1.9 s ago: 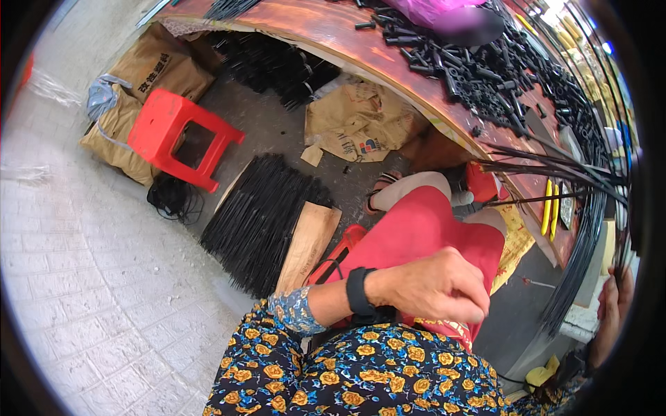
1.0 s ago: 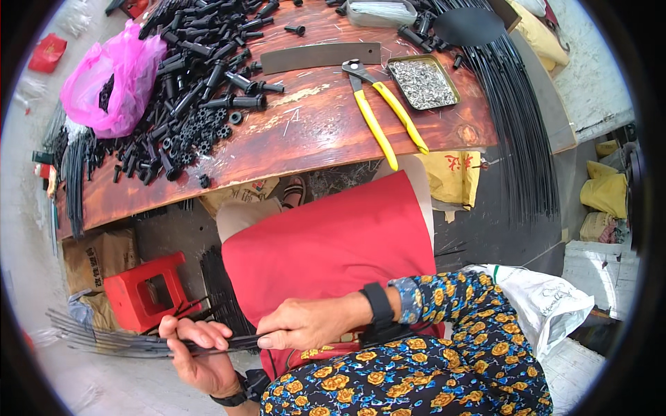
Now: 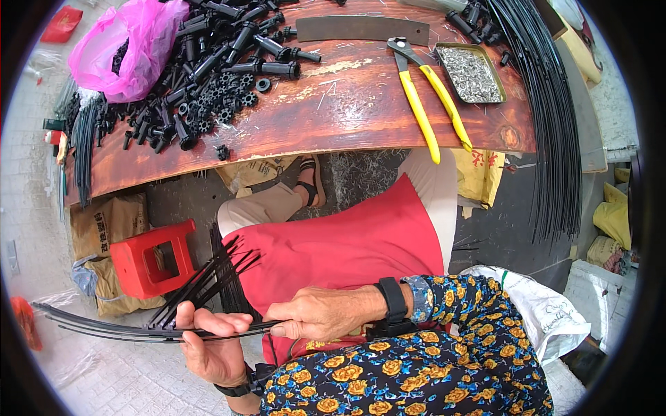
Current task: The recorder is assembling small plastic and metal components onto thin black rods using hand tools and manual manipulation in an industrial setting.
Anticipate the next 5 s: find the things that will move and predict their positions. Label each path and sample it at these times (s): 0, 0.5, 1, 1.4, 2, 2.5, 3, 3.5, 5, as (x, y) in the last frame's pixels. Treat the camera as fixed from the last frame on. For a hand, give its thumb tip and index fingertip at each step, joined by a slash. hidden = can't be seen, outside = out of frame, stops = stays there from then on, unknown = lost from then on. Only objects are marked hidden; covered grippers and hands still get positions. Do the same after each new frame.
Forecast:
bundle of thin black rods: (172, 333) (186, 356) (191, 362) (188, 348) (192, 306) (200, 338) (206, 327) (219, 319) (242, 291)
small black notched plastic ring: (223, 153) (223, 153) (223, 153) (223, 153) (223, 153) (223, 153) (223, 153) (208, 143) hidden
left hand: (180, 338)/(180, 297) (192, 353)/(191, 323) (202, 361)/(202, 330) (199, 349)/(195, 323) (198, 306)/(195, 286) (216, 334)/(214, 317) (226, 323)/(226, 306) (238, 314)/(239, 297) (246, 293)/(252, 282)
right hand: (276, 333)/(287, 327) (280, 348)/(291, 341) (288, 350)/(299, 341) (278, 338)/(298, 332) (418, 286)/(416, 285) (343, 211)/(344, 210) (241, 188)/(239, 171) (224, 134)/(222, 126) (373, 186)/(376, 183)

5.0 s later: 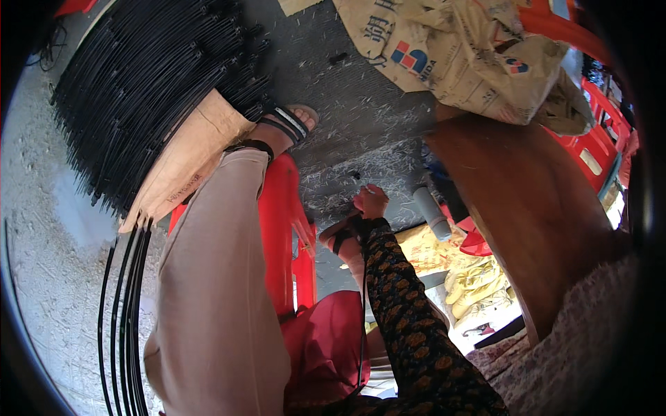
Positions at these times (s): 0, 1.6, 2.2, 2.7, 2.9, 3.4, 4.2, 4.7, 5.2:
left hand: (188, 390)/(237, 406) outside outside outside outside outside unknown
right hand: (361, 187)/(365, 186) outside/(522, 415) outside outside outside outside (527, 386)/(526, 384) (519, 397)/(522, 393) outside

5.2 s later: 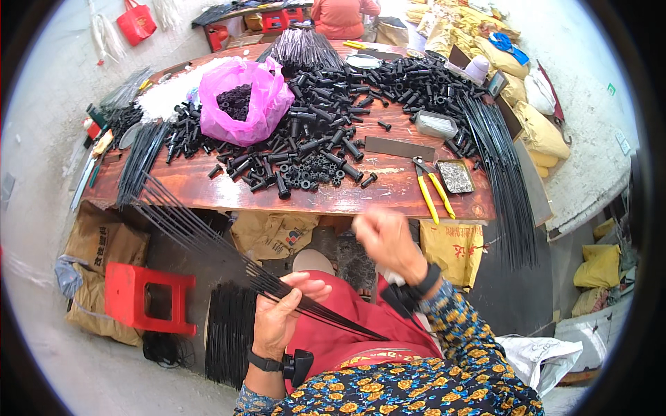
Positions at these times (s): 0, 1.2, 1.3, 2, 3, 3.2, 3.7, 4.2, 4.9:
bundle of thin black rods: (268, 285) (421, 238) (417, 239) (392, 242) (423, 202) (432, 187) (448, 165) (450, 170) (411, 118)
left hand: (300, 289)/(309, 273) (451, 267)/(448, 235) (447, 269)/(444, 236) (428, 268)/(429, 237) (448, 218)/(446, 192) (460, 200)/(456, 178) (480, 165)/(475, 161) (496, 191)/(479, 163) (437, 139)/(435, 129)
right hand: (363, 226)/(367, 228) (440, 299)/(440, 296) (437, 301)/(437, 298) (419, 296)/(418, 293) (426, 302)/(409, 294) (432, 294)/(413, 286) (444, 257)/(432, 237) (432, 270)/(419, 263) (405, 208)/(402, 207)

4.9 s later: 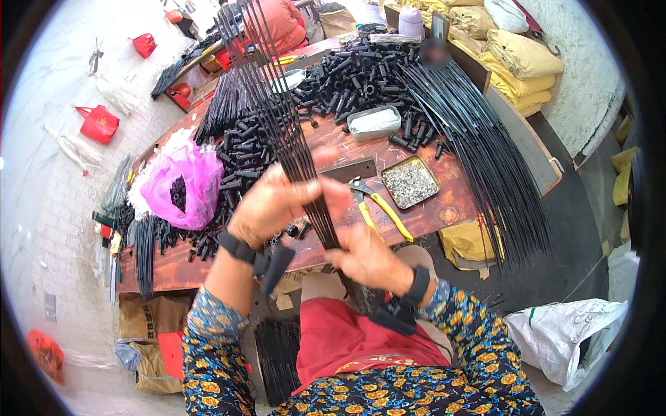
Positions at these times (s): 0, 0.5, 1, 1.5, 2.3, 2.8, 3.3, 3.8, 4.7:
bundle of thin black rods: (297, 161) (312, 239) (324, 233) (328, 226) (325, 225) (315, 234) (305, 232) (304, 235) (295, 216)
left hand: (319, 184)/(332, 157) (324, 274)/(324, 255) (308, 221)/(305, 180) (314, 197)/(322, 168) (298, 178)/(314, 172) (296, 188)/(312, 183) (282, 203)/(298, 197) (273, 195)/(291, 188) (270, 205)/(282, 205)
right hand: (334, 255)/(335, 252) (347, 285)/(346, 283) (353, 280)/(355, 275) (354, 282)/(352, 275) (359, 286)/(356, 280) (380, 187)/(378, 183) (415, 265)/(418, 263) (583, 214)/(579, 194) (359, 166)/(345, 165)

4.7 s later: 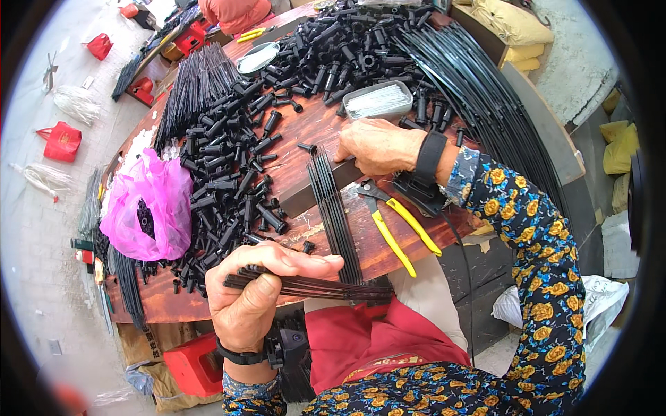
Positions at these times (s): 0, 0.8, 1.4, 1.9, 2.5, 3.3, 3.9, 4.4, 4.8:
bundle of thin black rods: (312, 287) (319, 276) (330, 304) (327, 299) (322, 295) (328, 292) (328, 299) (331, 303) (332, 305)
thin metal wire: hidden (315, 154) hidden hidden hidden hidden (330, 213) (314, 230) (312, 233)
left hand: (272, 280)/(287, 267) (291, 229)/(310, 210) (333, 244)/(349, 227) (332, 241)/(348, 228) (321, 245)/(334, 223) (315, 260)/(328, 238) (309, 245)/(325, 221) (315, 245)/(335, 231) (320, 246)/(340, 228)
right hand: (365, 161)/(345, 160) (333, 152)/(325, 147) (335, 298)/(269, 248) (360, 296)/(261, 241) (331, 241)/(252, 177) (383, 95)/(379, 92) (387, 220)/(364, 215) (396, 233)/(335, 219) (386, 247)/(331, 226)

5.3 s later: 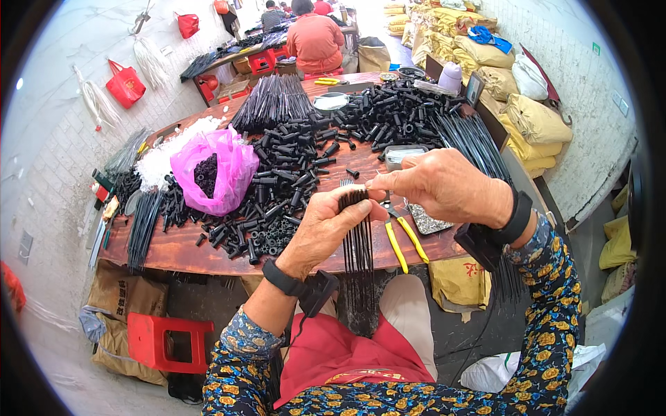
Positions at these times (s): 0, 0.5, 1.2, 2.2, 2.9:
thin metal wire: (365, 188) (367, 188) (367, 187) (358, 186) (345, 189)
right hand: (403, 191)/(378, 189) (398, 190)/(376, 192) (401, 181)/(378, 184) (390, 184)/(371, 185) (469, 200)/(451, 103)

